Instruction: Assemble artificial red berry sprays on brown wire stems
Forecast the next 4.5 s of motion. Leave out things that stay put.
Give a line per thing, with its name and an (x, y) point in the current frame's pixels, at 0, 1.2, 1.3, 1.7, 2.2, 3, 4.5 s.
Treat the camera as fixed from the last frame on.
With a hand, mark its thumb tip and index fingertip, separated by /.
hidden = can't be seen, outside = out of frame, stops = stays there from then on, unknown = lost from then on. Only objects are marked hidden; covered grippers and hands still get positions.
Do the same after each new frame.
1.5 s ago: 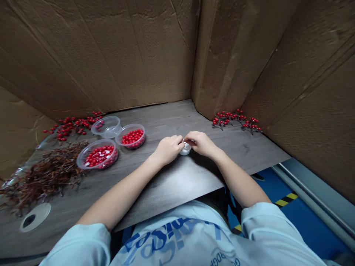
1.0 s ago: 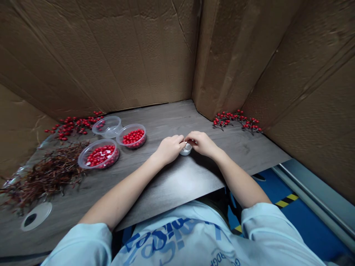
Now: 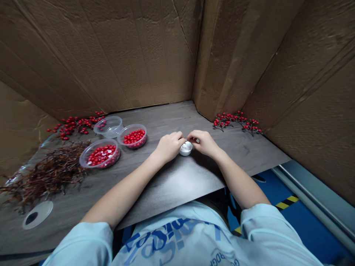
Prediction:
brown wire berry stem: (187, 140) (151, 152) (149, 151) (148, 151) (148, 150) (146, 149) (142, 148)
left hand: (183, 143)/(183, 143) (149, 152)/(150, 154) (149, 151)/(149, 153) (149, 150)/(149, 153) (148, 150)/(149, 152) (147, 149)/(148, 150) (143, 146)/(144, 149)
right hand: (192, 141)/(187, 142) (137, 134)/(134, 135) (136, 136)/(133, 136) (135, 140)/(133, 139) (135, 141)/(133, 142) (124, 128)/(126, 131) (130, 115)/(131, 122)

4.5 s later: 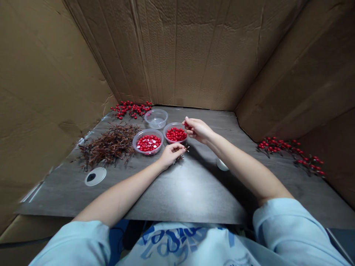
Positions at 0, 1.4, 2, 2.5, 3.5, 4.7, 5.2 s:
small handful of red berries: (186, 124) (197, 151) (197, 153) (192, 157) (192, 158) hidden (189, 155)
right hand: (185, 117)/(183, 124) (191, 152)/(189, 151) (197, 145)/(195, 140) (187, 158)/(192, 155) (186, 161)/(193, 158) (191, 153)/(193, 160) (190, 156)/(189, 152)

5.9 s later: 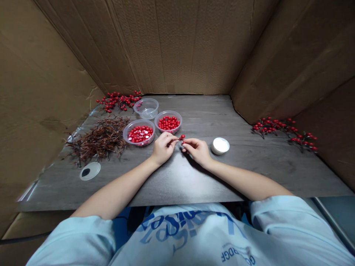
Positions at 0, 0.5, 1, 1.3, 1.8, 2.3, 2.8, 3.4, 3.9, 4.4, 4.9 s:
brown wire berry stem: (180, 140) (180, 141) (181, 142) (181, 142) (181, 141) (181, 140) (184, 144) (201, 136) (223, 142) (224, 145) (225, 147)
left hand: (177, 140)/(178, 140) (177, 140)/(178, 140) (177, 141)/(179, 141) (178, 141)/(179, 142) (179, 141)/(180, 142) (179, 140)/(179, 141) (182, 144)/(183, 144) (190, 141)/(192, 140) (214, 142)/(218, 141) (216, 146)/(219, 145) (219, 150)/(221, 150)
right hand: (183, 145)/(181, 143) (183, 144)/(184, 142) (183, 145)/(185, 144) (183, 144)/(185, 144) (182, 145)/(184, 145) (182, 144)/(184, 143) (187, 141)/(186, 142) (211, 132)/(213, 135) (231, 139)/(233, 141) (230, 143)/(232, 146) (230, 143)/(231, 147)

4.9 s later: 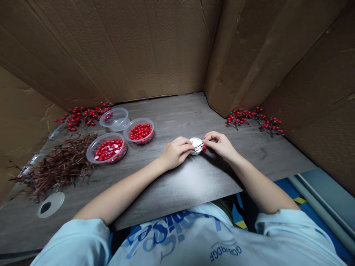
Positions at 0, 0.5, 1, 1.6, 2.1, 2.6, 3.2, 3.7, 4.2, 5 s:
brown wire berry stem: (199, 146) (199, 145) (199, 144) (200, 144) (183, 145) (156, 154) (147, 150) (145, 148) stops
small handful of red berries: hidden hidden hidden hidden hidden hidden hidden hidden (146, 121) (154, 143)
left hand: (192, 151)/(195, 150) (189, 146)/(194, 145) (189, 148)/(196, 148) (189, 146)/(194, 144) (177, 154)/(178, 150) (153, 157)/(154, 153) (149, 152)/(151, 155) (149, 151)/(149, 153) (144, 149)/(146, 151) (145, 151)/(145, 156)
right hand: (203, 141)/(206, 144) (203, 139)/(205, 142) (204, 139)/(207, 142) (206, 139)/(208, 142) (185, 139)/(189, 142) (154, 148)/(160, 151) (147, 131)/(143, 133) (143, 133)/(143, 136) (144, 125)/(141, 125) (152, 145)/(150, 144)

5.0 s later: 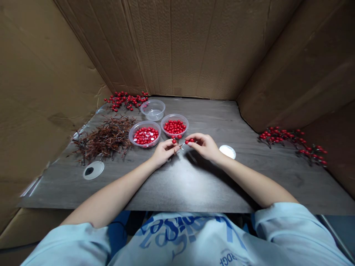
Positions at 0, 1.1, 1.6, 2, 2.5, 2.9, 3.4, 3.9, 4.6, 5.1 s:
right hand: (188, 143)/(185, 141) (190, 147)/(185, 146) (190, 148)/(185, 148) (189, 149)/(184, 148) (190, 145)/(187, 137) (189, 149)/(184, 146) (187, 152)/(183, 150) (187, 152)/(184, 152) (190, 148)/(190, 141) (186, 150)/(185, 147)

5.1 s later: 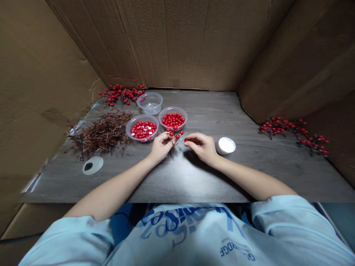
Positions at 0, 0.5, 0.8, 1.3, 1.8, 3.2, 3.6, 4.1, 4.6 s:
brown wire berry stem: (177, 137) (178, 138) (179, 138) (179, 139) (184, 144) (233, 137) (233, 142) stops
left hand: (178, 139)/(175, 142) (179, 140)/(176, 145) (179, 141)/(177, 145) (181, 141)/(179, 147) (185, 149)/(181, 150) (224, 133)/(223, 133) (230, 139)/(229, 141) (229, 140)/(227, 142) (226, 137)/(226, 138)
right hand: (185, 143)/(184, 140) (184, 145)/(186, 144) (184, 145)/(186, 144) (184, 146)/(185, 145) (192, 134)/(187, 130) (238, 139)/(235, 138) (242, 140)/(240, 140) stops

